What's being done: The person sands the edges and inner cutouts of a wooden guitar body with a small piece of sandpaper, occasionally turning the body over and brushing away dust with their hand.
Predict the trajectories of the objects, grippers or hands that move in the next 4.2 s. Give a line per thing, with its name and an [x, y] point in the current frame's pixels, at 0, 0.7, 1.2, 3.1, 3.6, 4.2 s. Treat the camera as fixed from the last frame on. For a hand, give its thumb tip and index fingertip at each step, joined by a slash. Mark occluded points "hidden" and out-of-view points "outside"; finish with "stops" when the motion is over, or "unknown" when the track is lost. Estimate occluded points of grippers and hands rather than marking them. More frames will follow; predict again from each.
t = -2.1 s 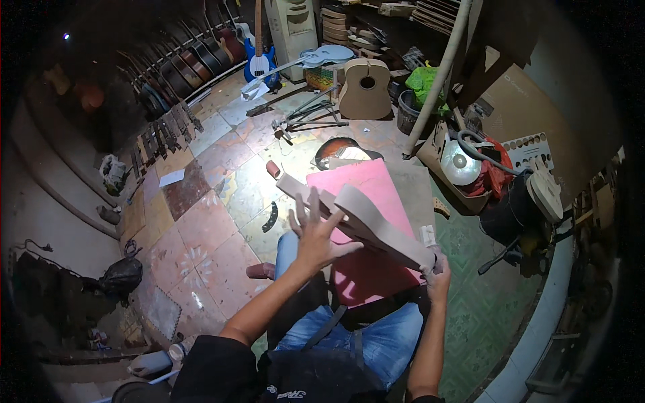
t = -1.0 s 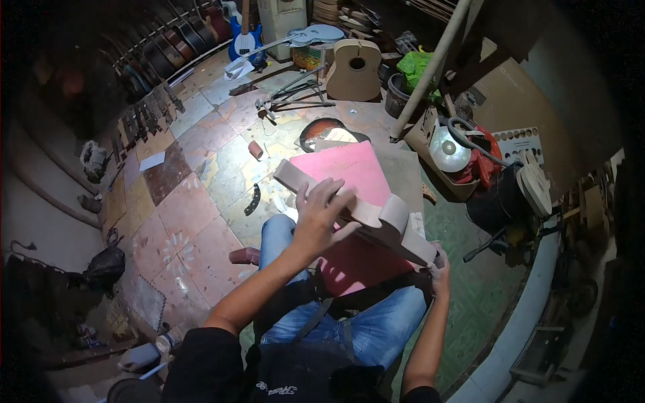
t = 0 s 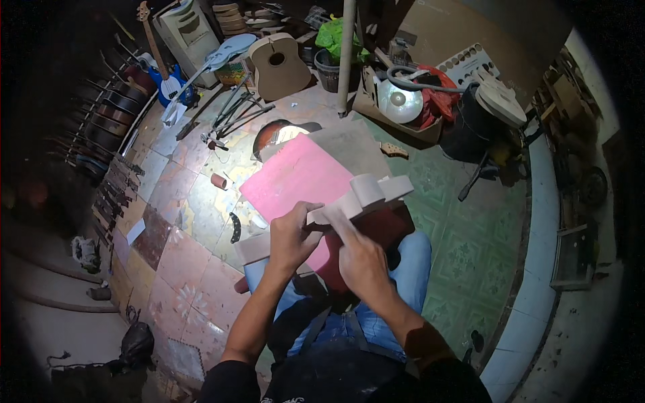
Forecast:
unfinished wooden electric guitar body: [331, 218] [329, 212] [330, 209] [305, 209] stops
small piece of sandpaper: [335, 216] [336, 210] [351, 213] [318, 206] [316, 212] [315, 213]
left hand: [317, 228]/[313, 205] [321, 221]/[305, 183] [333, 219]/[326, 199] [301, 215]/[293, 203] [297, 218]/[288, 206] [298, 218]/[286, 205]
right hand: [347, 242]/[336, 210] [358, 242]/[343, 213] [358, 237]/[348, 210] [327, 223]/[317, 197] [324, 230]/[312, 205] [333, 238]/[318, 211]

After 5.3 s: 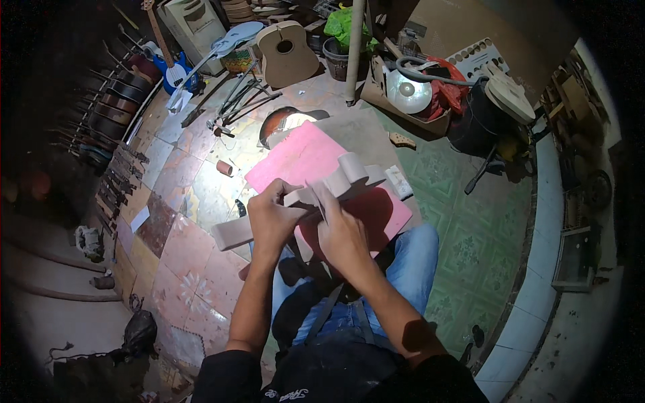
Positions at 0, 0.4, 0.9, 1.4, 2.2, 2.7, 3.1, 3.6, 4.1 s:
unfinished wooden electric guitar body: [307, 201] [307, 207] [307, 204] [309, 205] [315, 204] [316, 201] [319, 192] [312, 197] [304, 199]
small piece of sandpaper: [319, 191] [319, 198] [320, 204] [316, 205] [306, 201] [314, 197] [315, 184] [374, 182] [334, 170]
left hand: [308, 203]/[294, 193] [306, 208]/[291, 201] [301, 206]/[288, 200] [303, 210]/[288, 203] [302, 211]/[293, 203] [304, 207]/[292, 200] [301, 204]/[292, 193] [299, 186]/[304, 164] [315, 183]/[281, 155]
right hand: [325, 221]/[326, 186] [321, 223]/[324, 187] [325, 226]/[321, 190] [324, 232]/[308, 198] [318, 226]/[306, 192] [324, 221]/[312, 186] [332, 220]/[316, 188] [355, 200]/[368, 160] [325, 200]/[340, 165]

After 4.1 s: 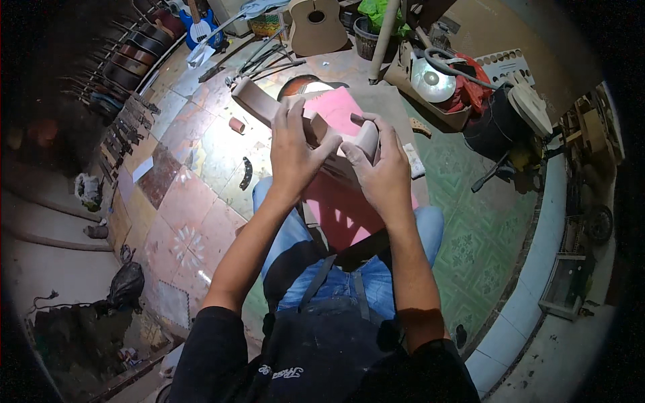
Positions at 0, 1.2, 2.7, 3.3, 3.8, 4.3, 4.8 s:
unfinished wooden electric guitar body: [322, 146] [316, 139] [290, 148] [326, 153] [367, 158] [371, 162] [376, 159]
small piece of sandpaper: [359, 120] [359, 124] [346, 150] [407, 126] [321, 172] [336, 184] [350, 174]
left hand: [335, 135]/[306, 101] [319, 136]/[288, 102] [251, 114]/[225, 111] [237, 133]/[255, 134] [300, 161]/[294, 158] [304, 175]/[298, 174] [309, 163]/[302, 161]
right hand: [346, 148]/[366, 117] [342, 154]/[365, 123] [328, 186]/[354, 150] [390, 171]/[400, 133] [329, 209]/[323, 168] [339, 216]/[330, 177] [345, 199]/[339, 165]

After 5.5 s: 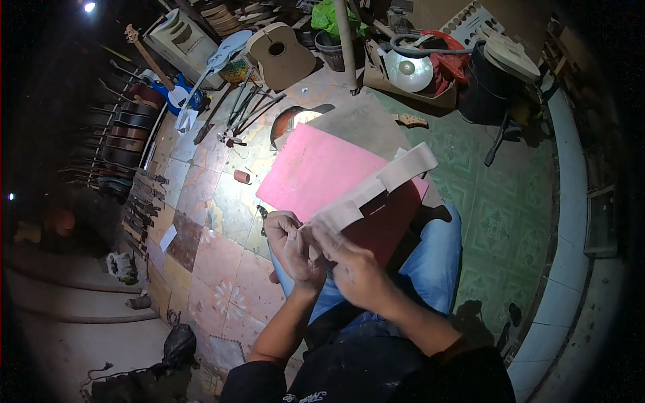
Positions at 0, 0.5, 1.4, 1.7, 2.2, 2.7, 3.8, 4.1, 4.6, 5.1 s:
unfinished wooden electric guitar body: [361, 201] [360, 204] [362, 202] [356, 195] [353, 190] [360, 195] [352, 184] [354, 184] [356, 186] [361, 187]
small piece of sandpaper: [321, 230] [317, 235] [322, 221] [321, 223] [331, 209] [332, 204] [337, 205] [334, 205] [317, 214] [320, 217]
left hand: [293, 232]/[293, 227] [291, 233]/[296, 227] [291, 232]/[291, 228] [285, 226]/[287, 223] [297, 213]/[283, 213] [302, 225]/[287, 224] [297, 204]/[290, 204] [305, 208]/[295, 206] [285, 215]/[289, 212] [291, 213]/[292, 208]
right hand: [336, 262]/[315, 224] [336, 263]/[312, 225] [338, 260]/[317, 220] [339, 256]/[319, 220] [347, 240]/[326, 209] [340, 237]/[325, 209] [352, 227]/[330, 200] [350, 227]/[330, 196] [335, 249]/[308, 215] [337, 253]/[318, 213]

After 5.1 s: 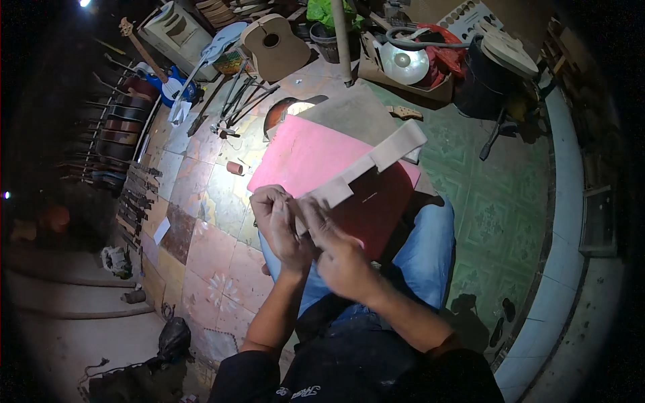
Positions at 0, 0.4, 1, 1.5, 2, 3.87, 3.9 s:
unfinished wooden electric guitar body: [352, 177] [354, 171] [346, 165] [348, 166] [361, 193] [363, 209] [361, 208]
small piece of sandpaper: [310, 208] [329, 179] [325, 173] [322, 180] [340, 218] [377, 253] [375, 237]
left hand: [281, 203]/[282, 198] [270, 176]/[278, 173] [264, 172]/[275, 168] [267, 181]/[273, 181] [328, 257]/[317, 249] [383, 284]/[363, 278] [381, 283]/[363, 278]
right hand: [327, 245]/[308, 203] [330, 222]/[321, 177] [317, 222]/[305, 191] [330, 225]/[319, 210] [365, 261]/[341, 238] [393, 282]/[372, 252] [397, 274]/[376, 243]

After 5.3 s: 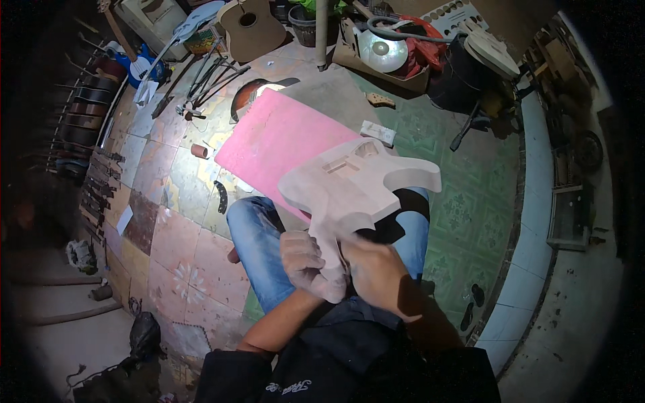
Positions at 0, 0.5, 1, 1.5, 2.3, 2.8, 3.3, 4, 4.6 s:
unfinished wooden electric guitar body: [348, 189] [350, 179] [355, 161] [350, 157] [361, 155] [360, 160] [355, 159] [353, 167] [354, 167]
small piece of sandpaper: [338, 232] [355, 225] [338, 188] [366, 189] [334, 173] [346, 184] [344, 189] [298, 189] [318, 186]
left hand: [362, 257]/[340, 251] [340, 243]/[312, 226] [316, 196]/[307, 194] [300, 179]/[297, 180] [312, 184]/[310, 189] [315, 191]/[315, 196] [308, 184]/[309, 190] [298, 203]/[280, 188] [325, 216]/[279, 201]
right hand: [360, 261]/[331, 241] [366, 251]/[357, 220] [348, 221]/[330, 186] [371, 231]/[359, 197] [355, 211]/[332, 173] [356, 222]/[337, 180] [353, 220]/[336, 185] [324, 239]/[300, 192] [340, 222]/[315, 183]

